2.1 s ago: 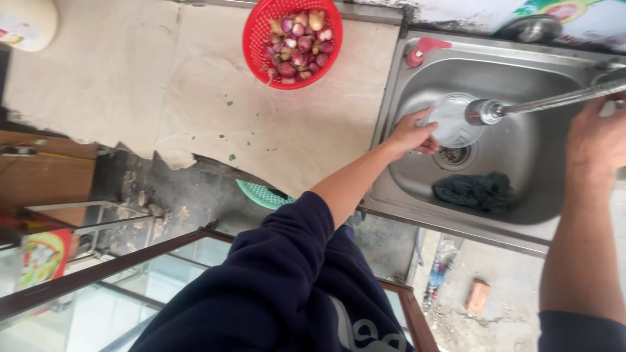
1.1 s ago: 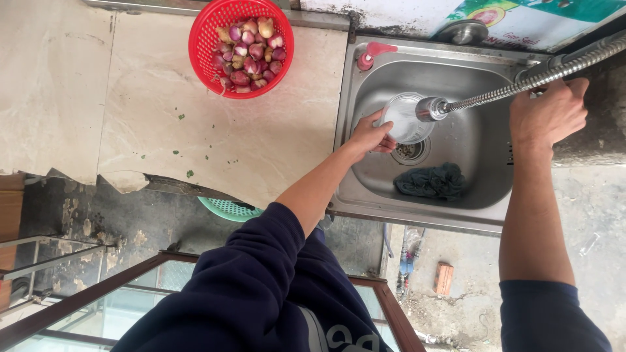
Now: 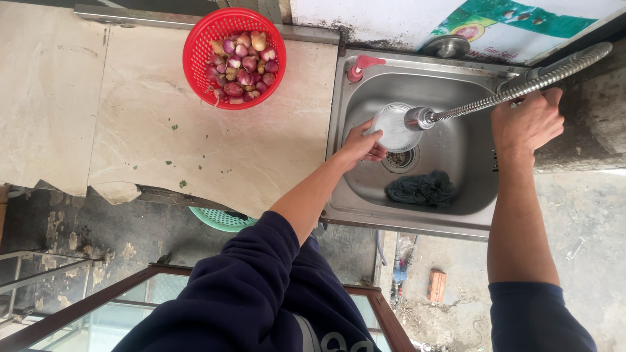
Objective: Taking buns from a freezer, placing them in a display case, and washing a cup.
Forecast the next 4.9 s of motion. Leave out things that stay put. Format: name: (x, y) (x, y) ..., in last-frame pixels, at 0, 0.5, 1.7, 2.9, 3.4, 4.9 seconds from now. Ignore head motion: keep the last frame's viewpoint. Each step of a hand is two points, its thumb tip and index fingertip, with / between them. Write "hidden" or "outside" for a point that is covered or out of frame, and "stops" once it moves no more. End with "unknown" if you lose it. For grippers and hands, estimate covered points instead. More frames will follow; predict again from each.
metal faucet handle: (516, 101) (523, 101) (522, 102) (527, 102) (528, 101) (528, 94)
left hand: (382, 132)/(379, 119) (381, 132)/(378, 118) (379, 131)/(379, 120) (379, 130)/(379, 119) (379, 125)/(381, 118) (457, 105)/(463, 103)
right hand: (513, 101)/(520, 105) (520, 104)/(524, 104) (520, 109)/(525, 108) (528, 107)/(528, 103) (527, 104)/(529, 101) (384, 145)/(411, 117)

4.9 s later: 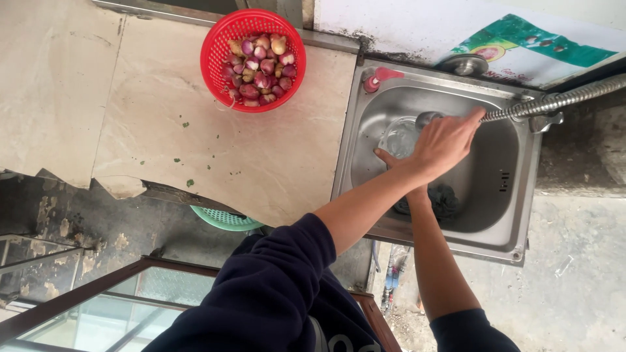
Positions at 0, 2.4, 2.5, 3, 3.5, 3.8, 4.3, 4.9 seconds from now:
clear plastic cup: (400, 140) outside outside outside outside outside outside outside
left hand: (472, 126)/(479, 124) outside outside outside outside outside outside outside
right hand: (394, 159)/(423, 133) outside outside outside outside outside outside outside

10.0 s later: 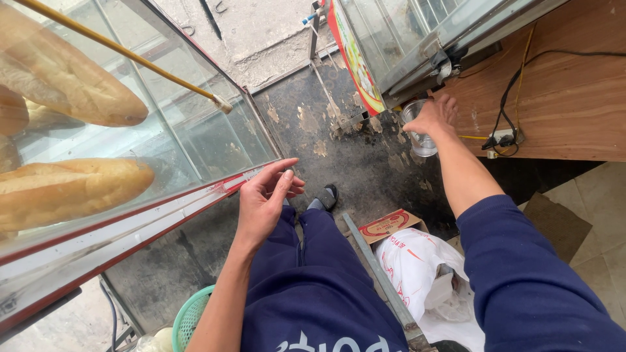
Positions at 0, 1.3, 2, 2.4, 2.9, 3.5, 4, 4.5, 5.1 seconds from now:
right hand: (402, 129)/(433, 103) (404, 131)/(433, 105) (405, 131)/(431, 107) (406, 129)/(430, 109) (406, 128)/(431, 107) (403, 140)/(441, 113) (403, 139)/(440, 109) (400, 129)/(434, 98) (407, 127)/(431, 109)

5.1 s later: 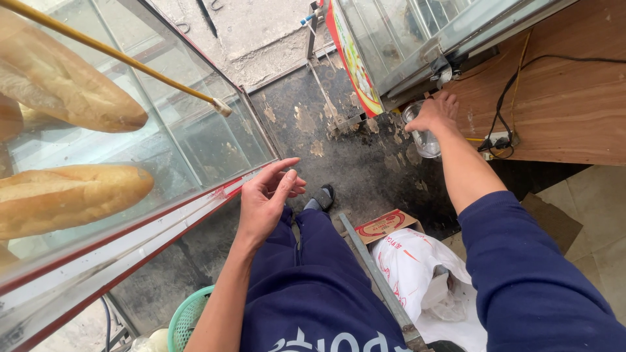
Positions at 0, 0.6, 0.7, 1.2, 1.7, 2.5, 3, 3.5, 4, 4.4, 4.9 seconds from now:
clear plastic cup: (423, 130) (423, 132) (422, 132) (422, 131) (420, 132) (501, 223) outside outside outside outside outside
left hand: (294, 174)/(299, 160) (293, 174)/(299, 161) (293, 174)/(298, 161) (291, 174)/(299, 162) (303, 173)/(311, 159) (389, 238)/(402, 232) (443, 202)/(474, 193) outside outside outside outside
right hand: (405, 130)/(429, 112) (406, 130)/(429, 114) (406, 130)/(428, 113) (406, 130)/(427, 114) (406, 141)/(439, 109) (492, 226)/(560, 208) outside unknown

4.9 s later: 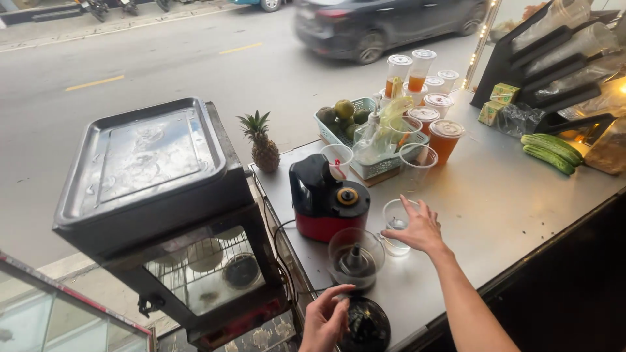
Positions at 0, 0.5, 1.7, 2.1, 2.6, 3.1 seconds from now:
clear plastic cup: (397, 226) (409, 233) hidden hidden hidden hidden
left hand: (347, 299)/(355, 287) (436, 326)/(443, 311) outside outside outside outside
right hand: (383, 234)/(402, 196) (445, 252)/(451, 230) outside outside outside outside

